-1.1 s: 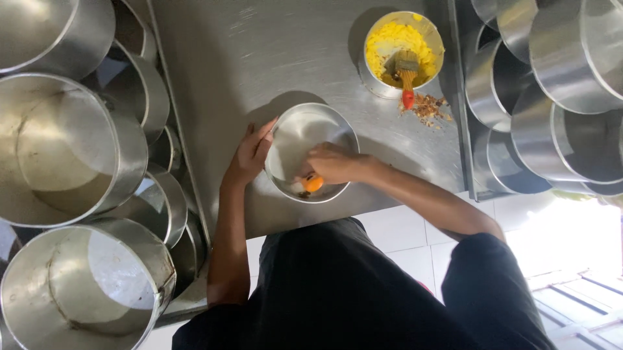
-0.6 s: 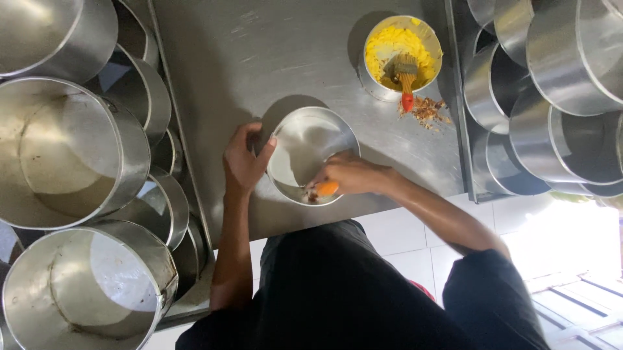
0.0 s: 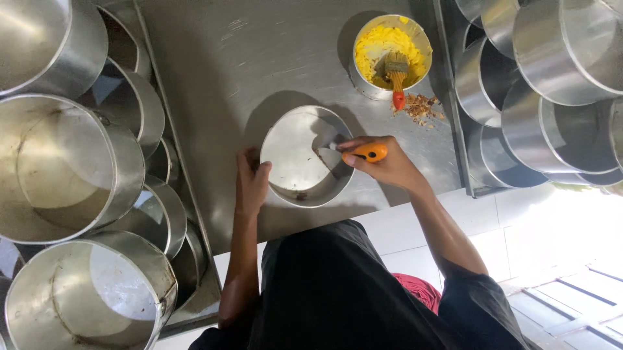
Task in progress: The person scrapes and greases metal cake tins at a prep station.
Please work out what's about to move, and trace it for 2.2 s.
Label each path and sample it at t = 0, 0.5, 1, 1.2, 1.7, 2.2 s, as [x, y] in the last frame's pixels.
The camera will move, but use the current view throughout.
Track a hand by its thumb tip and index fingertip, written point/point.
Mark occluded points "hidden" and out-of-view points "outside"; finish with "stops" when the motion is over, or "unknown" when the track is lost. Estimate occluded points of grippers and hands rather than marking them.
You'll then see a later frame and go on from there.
small round metal cake tin: [308, 157] [346, 156] [443, 143] [442, 146] [451, 154] [318, 99]
metal scraper with orange handle: [351, 154] [405, 167] [486, 195] [479, 193] [489, 208] [457, 186]
left hand: [268, 163]/[260, 151] [321, 177]/[307, 144] [408, 195]/[428, 161] [408, 181]/[432, 167] [410, 199]/[429, 172] [312, 160]/[271, 132]
right hand: [346, 160]/[342, 150] [420, 175]/[414, 161] [482, 198]/[481, 180] [479, 199]/[479, 182] [480, 200]/[477, 185] [487, 196]/[473, 189]

